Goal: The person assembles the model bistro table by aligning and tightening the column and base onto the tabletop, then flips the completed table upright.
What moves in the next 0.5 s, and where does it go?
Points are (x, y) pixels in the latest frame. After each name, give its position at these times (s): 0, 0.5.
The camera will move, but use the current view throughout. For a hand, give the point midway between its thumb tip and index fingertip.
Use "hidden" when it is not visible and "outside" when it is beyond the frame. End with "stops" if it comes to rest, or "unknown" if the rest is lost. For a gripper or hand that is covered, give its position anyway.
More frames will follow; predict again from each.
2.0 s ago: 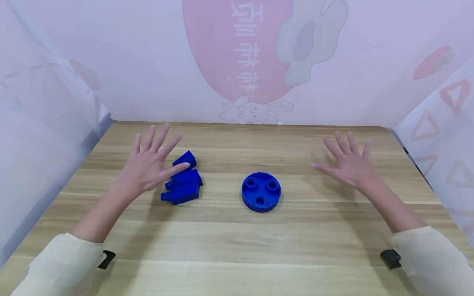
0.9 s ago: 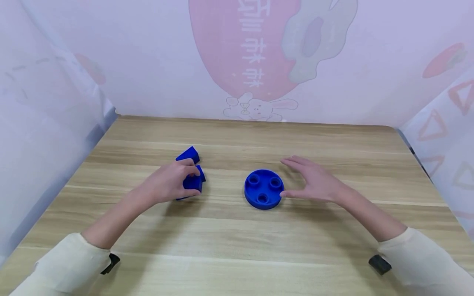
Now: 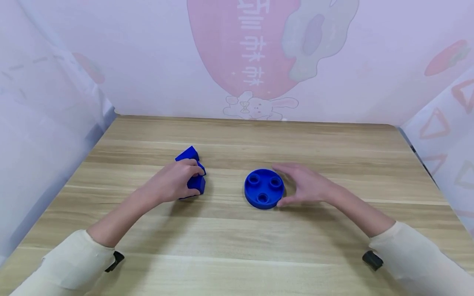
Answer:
blue threaded table leg: (193, 186) (206, 176)
left hand: (193, 184) (204, 172)

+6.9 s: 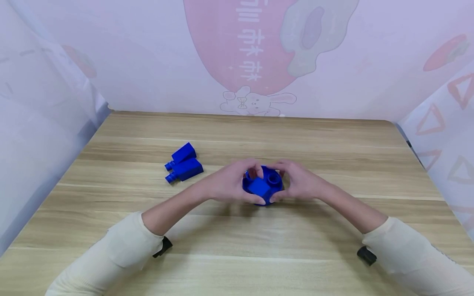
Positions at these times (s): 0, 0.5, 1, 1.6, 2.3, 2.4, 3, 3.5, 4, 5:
blue threaded table leg: (259, 190) (259, 188) (258, 186) (259, 183) (264, 182) (265, 182) (267, 182) (270, 186) (269, 191) (264, 193)
left hand: (253, 190) (253, 181) (251, 179) (252, 177) (259, 179) (259, 179) (260, 179) (262, 182) (263, 189) (255, 191)

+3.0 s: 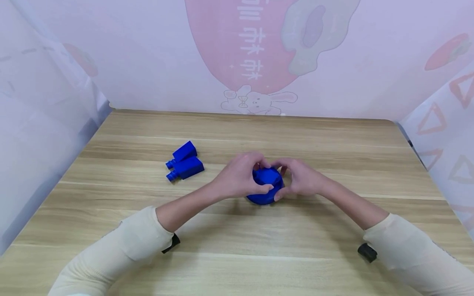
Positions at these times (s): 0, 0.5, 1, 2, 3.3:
blue threaded table leg: (268, 181) (270, 185) (270, 189) (265, 192) (264, 192)
left hand: (261, 178) (263, 181) (264, 188) (255, 189) (257, 188)

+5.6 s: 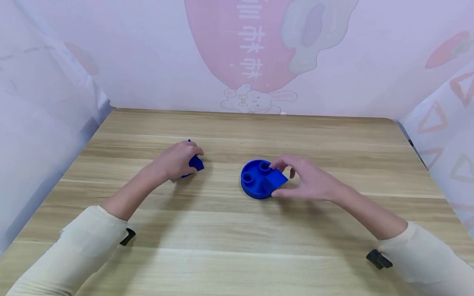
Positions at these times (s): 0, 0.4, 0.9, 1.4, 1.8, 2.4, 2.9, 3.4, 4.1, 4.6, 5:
round blue tabletop with three sockets: (260, 179) (259, 179) (260, 182) (261, 184) (263, 185) stops
blue threaded table leg: (274, 182) (276, 179) (279, 173) (279, 173) (279, 170) stops
blue threaded table leg: (192, 165) (193, 166) (205, 163) (223, 163) (238, 165) (259, 177) (266, 187) (266, 189) (263, 192) (267, 191) (270, 192)
left hand: (191, 162) (192, 164) (203, 159) (217, 158) (232, 160) (255, 173) (263, 189) (264, 189) (259, 193) (264, 191) (266, 191)
right hand: (263, 180) (267, 178) (273, 170) (272, 169) stops

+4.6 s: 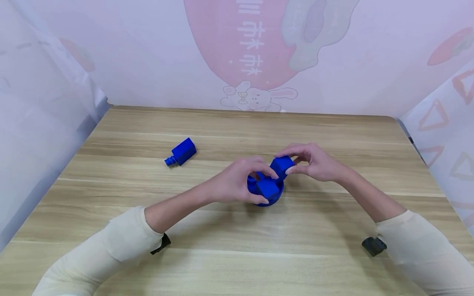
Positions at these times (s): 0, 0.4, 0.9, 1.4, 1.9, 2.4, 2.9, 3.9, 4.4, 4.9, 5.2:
blue threaded table leg: (267, 190) (270, 191) (269, 189) (265, 191) (260, 184) (257, 181) (258, 179) (263, 175) (268, 181) (270, 184) (269, 188)
left hand: (263, 190) (265, 190) (265, 187) (260, 189) (254, 183) (255, 179) (254, 175) (260, 172) (262, 177) (261, 181) (261, 186)

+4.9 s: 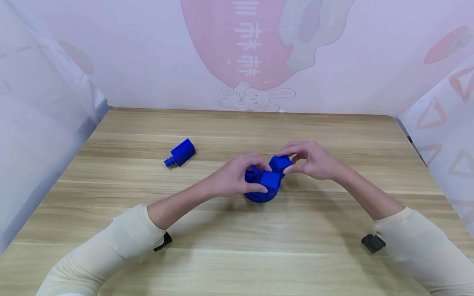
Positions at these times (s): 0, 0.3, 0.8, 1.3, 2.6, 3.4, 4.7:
blue threaded table leg: (269, 183) (267, 187) (265, 187) (256, 186) (256, 178) (262, 177) (261, 189)
left hand: (260, 181) (259, 185) (257, 185) (252, 186) (251, 174) (255, 174) (254, 188)

